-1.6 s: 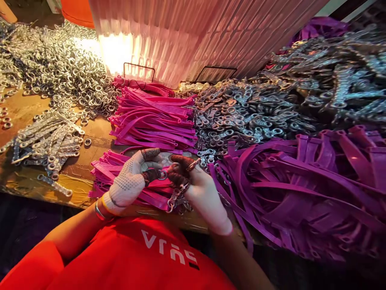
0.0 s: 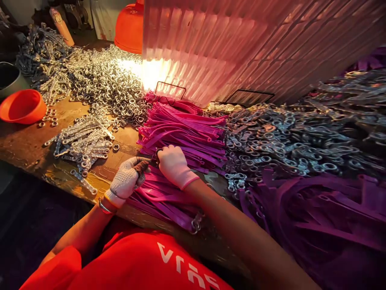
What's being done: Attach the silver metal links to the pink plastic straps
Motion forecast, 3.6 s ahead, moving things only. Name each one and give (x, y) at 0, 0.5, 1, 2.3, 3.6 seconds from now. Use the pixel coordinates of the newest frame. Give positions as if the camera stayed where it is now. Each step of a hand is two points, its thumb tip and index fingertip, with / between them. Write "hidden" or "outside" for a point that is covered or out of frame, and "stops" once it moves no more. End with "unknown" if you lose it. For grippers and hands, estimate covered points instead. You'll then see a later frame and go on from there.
pink plastic strap: (178, 164) (178, 163) (171, 164) (186, 183) (178, 182)
small silver metal link: (151, 160) (150, 160) (159, 188) (186, 206) (211, 197)
left hand: (149, 161)/(150, 164) (149, 162)/(150, 160) (155, 168)/(159, 165) (184, 215)/(184, 218) (148, 181)/(160, 178)
right hand: (161, 158)/(160, 158) (160, 160)/(159, 158) (167, 195)/(162, 193) (198, 214)/(189, 212) (219, 218)/(215, 214)

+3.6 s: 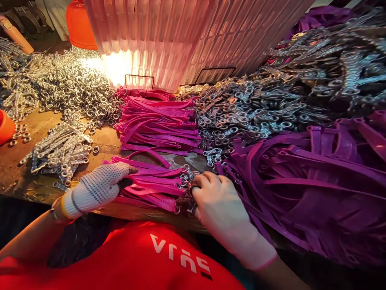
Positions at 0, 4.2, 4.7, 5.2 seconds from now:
right hand: (198, 196)/(193, 193) (206, 112)/(201, 114) unknown

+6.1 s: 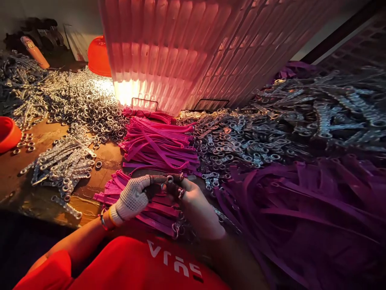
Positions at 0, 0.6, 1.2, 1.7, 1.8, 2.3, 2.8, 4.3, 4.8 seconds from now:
pink plastic strap: (158, 151) (158, 151) (159, 148) (160, 158) (162, 162) (160, 172) (157, 177) hidden hidden
small silver metal link: (168, 182) (162, 197) (196, 181) (178, 189) (177, 194) (173, 200) (168, 214) hidden hidden
small silver metal link: hidden hidden hidden hidden hidden hidden hidden (222, 198) (176, 195)
handful of silver metal rings: (151, 189) (154, 203) hidden hidden hidden hidden hidden (165, 202) (159, 209)
left hand: (160, 186)/(167, 183) (167, 192)/(161, 196) (185, 165)/(185, 164) (177, 186)/(171, 193) (179, 192)/(169, 201) (167, 209)/(167, 215) (159, 210)/(161, 214) (174, 179)/(180, 197) (174, 186)/(178, 197)
right hand: (167, 184)/(165, 179) (171, 209)/(169, 206) (203, 197)/(196, 197) (188, 207)/(180, 203) (185, 209)/(180, 208) (183, 221)/(174, 212) (175, 220)/(174, 222) (231, 215)/(217, 195) (178, 206)/(169, 188)

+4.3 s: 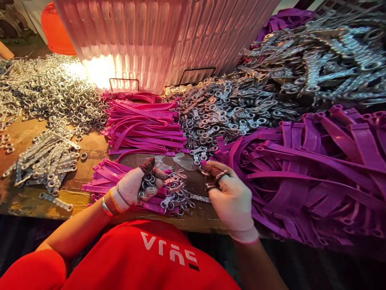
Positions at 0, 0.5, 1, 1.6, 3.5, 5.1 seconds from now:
pink plastic strap: hidden hidden hidden hidden (148, 135) (124, 160)
small silver metal link: (205, 171) (157, 175) (149, 168) (152, 169) (189, 153) (157, 199)
handful of silver metal rings: (148, 184) (142, 190) (139, 189) (136, 188) hidden hidden
left hand: (155, 160)/(162, 177) (153, 167)/(161, 177) (149, 165)/(156, 170) (145, 168)/(151, 172) (177, 145)/(177, 145) (137, 199)/(137, 201)
right hand: (213, 185)/(200, 169) (159, 185)/(148, 169) (146, 174)/(142, 164) (156, 170)/(158, 163) (195, 164)/(188, 161) (164, 204)/(164, 206)

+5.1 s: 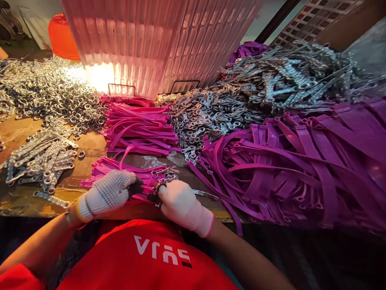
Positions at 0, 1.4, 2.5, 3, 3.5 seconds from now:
pink plastic strap: hidden hidden (152, 154) (146, 169) (147, 184)
handful of silver metal rings: hidden (139, 192) (119, 176) (120, 181) hidden
left hand: (137, 189)/(137, 191) (151, 173)/(148, 184) (126, 161)/(129, 162) (126, 163)/(129, 161) (146, 174)/(142, 187)
right hand: (161, 195)/(161, 196) (153, 182)/(147, 179) (133, 153)/(132, 152) (150, 184)/(143, 185) (160, 183)/(156, 183)

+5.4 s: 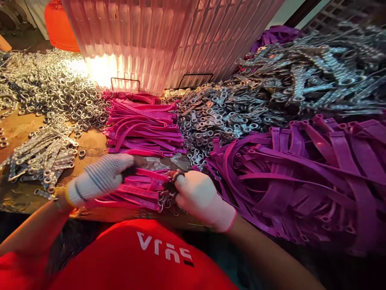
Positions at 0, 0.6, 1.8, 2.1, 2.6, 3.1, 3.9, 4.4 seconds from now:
pink plastic strap: hidden hidden hidden hidden (137, 153) (136, 147) (135, 158) (134, 162)
small silver metal link: hidden hidden (155, 210) (156, 196) (178, 159) (165, 168) (157, 184) (153, 187)
left hand: (130, 176)/(138, 174) (129, 221)/(135, 221) (153, 214)/(145, 218) (153, 190)/(146, 202) (164, 157)/(162, 154) (163, 161)/(158, 170) (142, 191)/(148, 194) (149, 193)/(146, 201)
right hand: (175, 187)/(172, 187) (201, 157)/(197, 160) (167, 215)/(166, 219) (158, 203)/(162, 208) (183, 166)/(177, 162) (178, 179)/(165, 168) (165, 191)/(161, 197) (166, 199)/(158, 193)

